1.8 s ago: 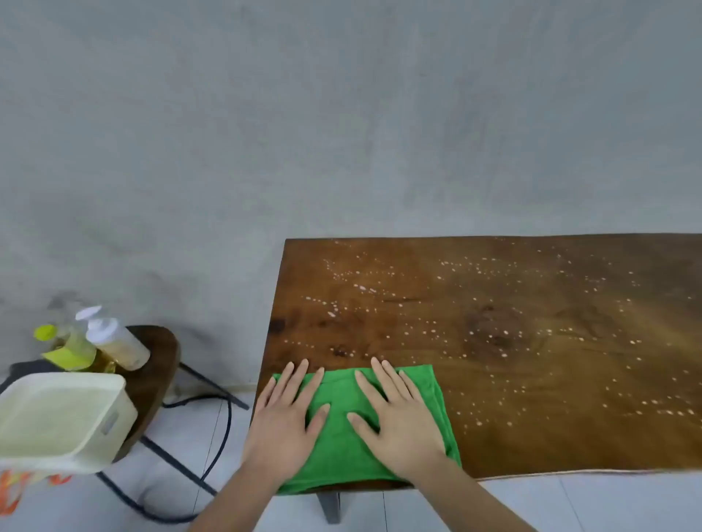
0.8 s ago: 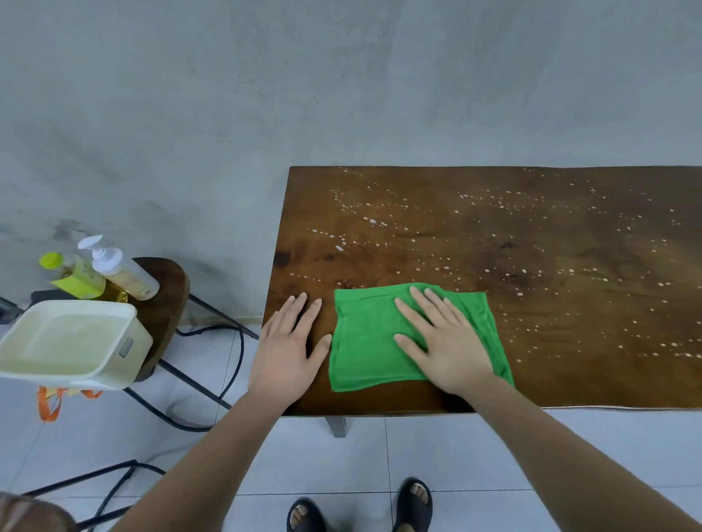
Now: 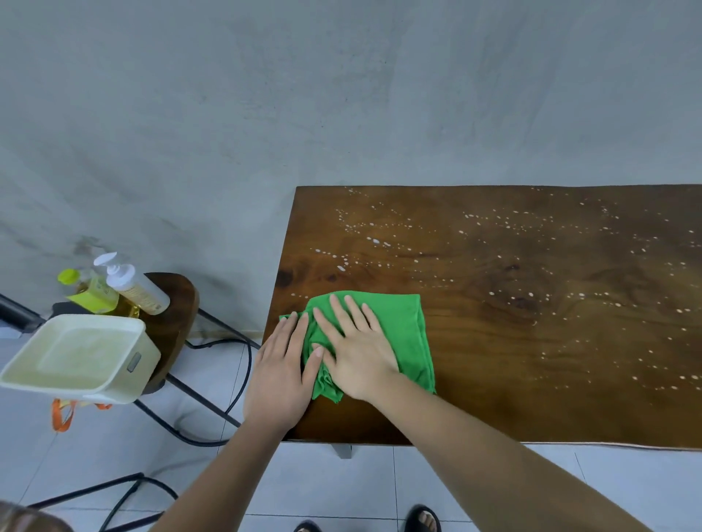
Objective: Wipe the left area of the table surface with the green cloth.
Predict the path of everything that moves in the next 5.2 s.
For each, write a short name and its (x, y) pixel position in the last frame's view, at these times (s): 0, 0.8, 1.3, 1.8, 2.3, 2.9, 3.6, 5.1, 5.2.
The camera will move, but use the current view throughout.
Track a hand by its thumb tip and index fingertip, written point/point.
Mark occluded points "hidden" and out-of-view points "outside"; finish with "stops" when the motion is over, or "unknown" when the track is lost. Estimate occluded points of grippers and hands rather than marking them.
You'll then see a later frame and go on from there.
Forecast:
green cloth: (364, 342) (467, 270) (330, 286) (420, 228) (427, 216) (322, 264) (437, 216) (532, 386) (582, 386)
left hand: (318, 345)/(304, 315) (323, 344)/(307, 311) (320, 344)/(305, 321) (323, 344)/(306, 314) (324, 342)/(306, 311) (323, 343)/(308, 313) (324, 344)/(305, 314) (444, 361)/(424, 334) (476, 361)/(453, 334)
right hand: (316, 341)/(319, 307) (435, 252)/(452, 232) (289, 289)/(287, 264) (403, 221)/(406, 203) (392, 204)/(410, 191) (283, 278)/(275, 254) (423, 212)/(433, 196) (521, 386)/(512, 341) (569, 384)/(557, 339)

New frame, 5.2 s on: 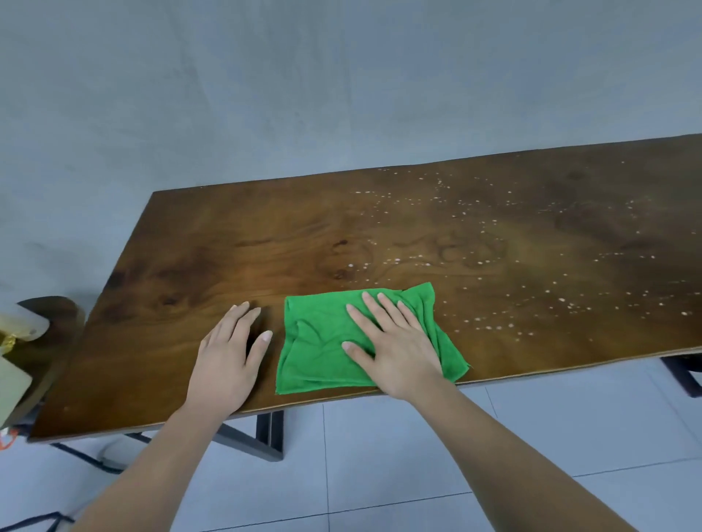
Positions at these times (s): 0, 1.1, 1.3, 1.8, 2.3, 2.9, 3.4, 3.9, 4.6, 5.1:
green cloth: (367, 340) (499, 290) (420, 295) (384, 277) (539, 231) (364, 276) (398, 215) (479, 232) (334, 242) (434, 178)
left hand: (265, 331)/(259, 311) (335, 317)/(312, 298) (332, 318)/(309, 295) (334, 318)/(308, 295) (333, 319)/(310, 297) (332, 318)/(308, 299) (333, 318)/(310, 298) (333, 315)/(308, 295) (327, 291)/(303, 269) (327, 283)/(306, 258)
right hand: (347, 339)/(352, 301) (452, 267)/(471, 244) (373, 279)/(390, 251) (363, 273)/(359, 245) (517, 222)/(530, 207) (320, 280)/(316, 254) (380, 208)/(384, 192) (443, 228)/(447, 210) (304, 244)/(303, 224) (418, 175)/(429, 163)

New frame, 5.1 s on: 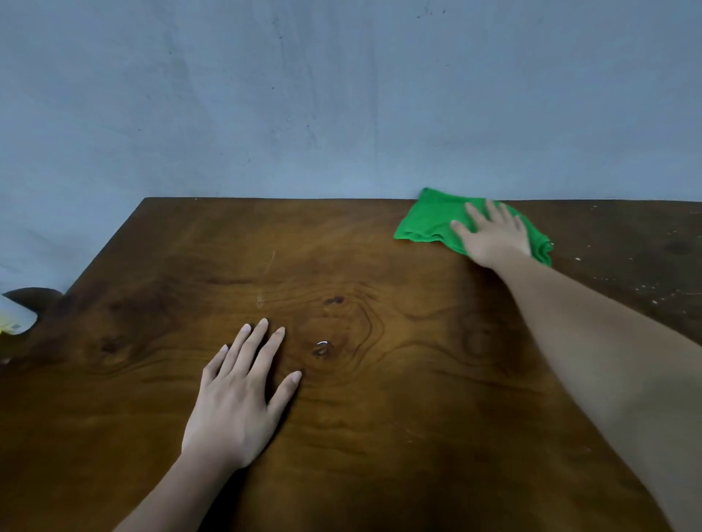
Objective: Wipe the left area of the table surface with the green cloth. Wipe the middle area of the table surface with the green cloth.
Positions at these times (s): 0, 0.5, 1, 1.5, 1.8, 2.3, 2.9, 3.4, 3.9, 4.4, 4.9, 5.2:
green cloth: (474, 225) (429, 239) (289, 289) (423, 311) (421, 383) (407, 402) (591, 462) outside outside outside outside outside
left hand: (296, 368)/(281, 321) (295, 368)/(280, 320) (291, 368)/(284, 335) (295, 369)/(284, 330) (294, 367)/(283, 331) (303, 379)/(295, 342) (488, 400)/(462, 358) (644, 365)/(594, 324) (650, 368)/(595, 323) (656, 365)/(593, 323) (652, 363)/(590, 320) (645, 362)/(594, 320)
right hand: (453, 220)/(471, 203) (377, 227)/(398, 208) (256, 304)/(254, 276) (398, 309)/(406, 277) (362, 378)/(374, 331) (358, 407)/(369, 356) (568, 472)/(552, 405) outside outside outside/(684, 352) outside outside

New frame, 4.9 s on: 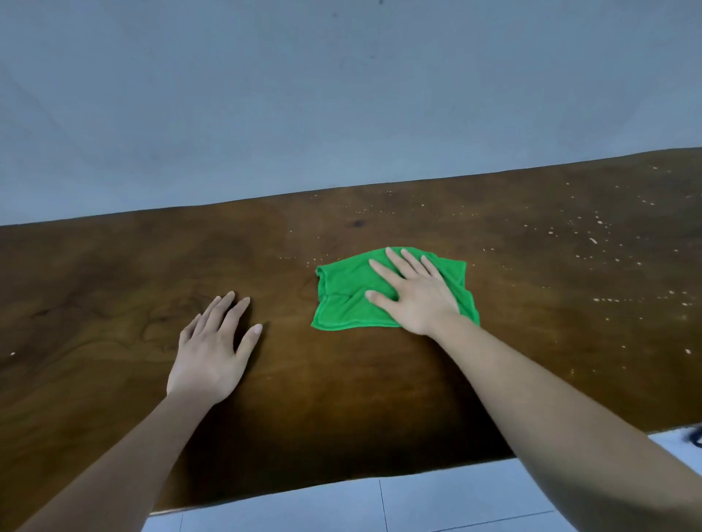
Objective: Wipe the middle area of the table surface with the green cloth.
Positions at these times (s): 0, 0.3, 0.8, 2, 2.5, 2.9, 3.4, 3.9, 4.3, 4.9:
green cloth: (395, 290) (473, 240) (386, 256) (433, 205) (271, 227) (289, 253) (395, 240) (330, 323) (357, 406) (468, 380)
left hand: (256, 321)/(242, 294) (259, 321)/(245, 294) (258, 318)/(244, 292) (255, 316)/(243, 290) (255, 315)/(245, 289) (254, 316)/(244, 292) (255, 317)/(243, 292) (254, 317)/(244, 293) (256, 321)/(247, 296) (352, 311)/(336, 282)
right hand: (368, 288)/(373, 257) (445, 232)/(455, 213) (338, 252)/(349, 227) (392, 196)/(415, 184) (226, 232)/(245, 209) (267, 265)/(263, 239) (365, 234)/(384, 215) (284, 338)/(292, 299) (317, 423)/(325, 368) (446, 383)/(452, 334)

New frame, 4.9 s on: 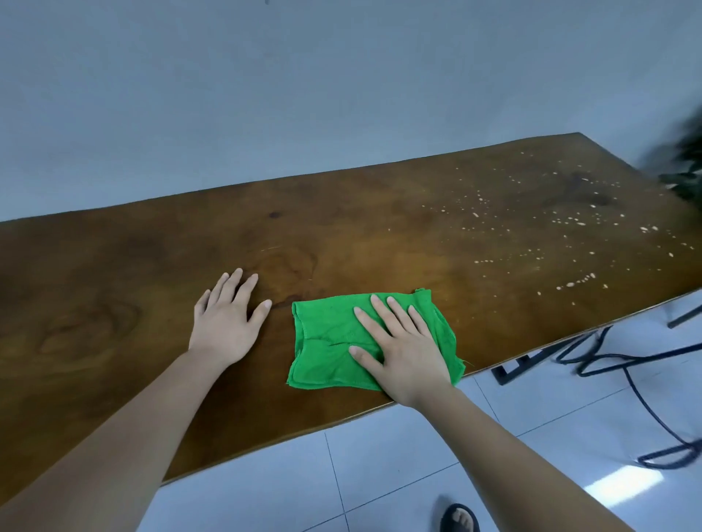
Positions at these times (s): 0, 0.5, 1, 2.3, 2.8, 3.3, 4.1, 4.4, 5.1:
green cloth: (373, 340) (502, 293) (580, 245) (488, 245) (560, 188) (474, 211) (516, 175) (499, 174) (402, 183)
left hand: (269, 295)/(253, 271) (402, 257)/(381, 238) (420, 247)/(393, 232) (414, 245)/(395, 230) (418, 244)/(395, 229) stops
right hand: (354, 344)/(359, 303) (489, 293)/(478, 261) (568, 242)/(555, 221) (474, 254)/(450, 238) (538, 182)/(534, 171) (445, 215)/(431, 199) (500, 173)/(493, 162) (466, 167)/(465, 156) (394, 186)/(381, 174)

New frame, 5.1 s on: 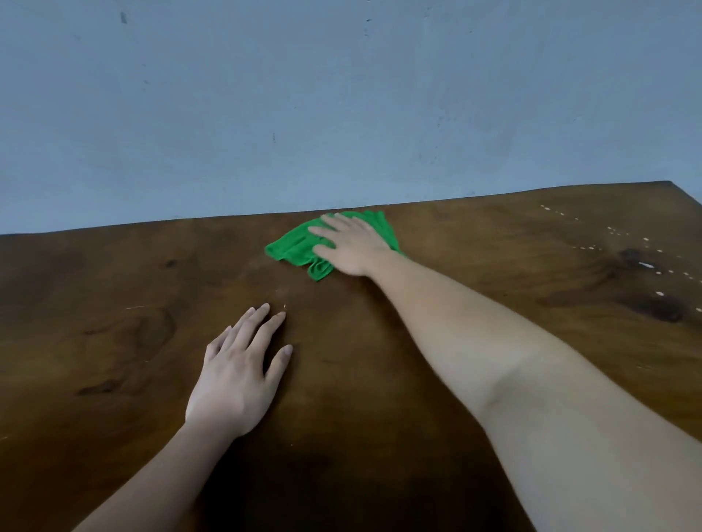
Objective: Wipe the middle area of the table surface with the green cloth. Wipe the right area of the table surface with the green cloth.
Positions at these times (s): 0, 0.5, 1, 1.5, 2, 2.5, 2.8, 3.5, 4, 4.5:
green cloth: (335, 240) (482, 243) (379, 378) (530, 443) (471, 490) outside outside (641, 416) outside (684, 310)
left hand: (289, 338)/(281, 305) (290, 339)/(281, 306) (283, 340)/(279, 309) (287, 344)/(280, 309) (343, 367)/(320, 329) (518, 380)/(472, 334) (563, 384)/(511, 334) stops
right hand: (313, 245)/(313, 225) (443, 234)/(455, 216) (311, 391)/(314, 342) (480, 425)/(481, 370) (422, 510)/(406, 435) outside/(656, 408) outside (587, 412)/(569, 353) outside (636, 290)/(634, 258)

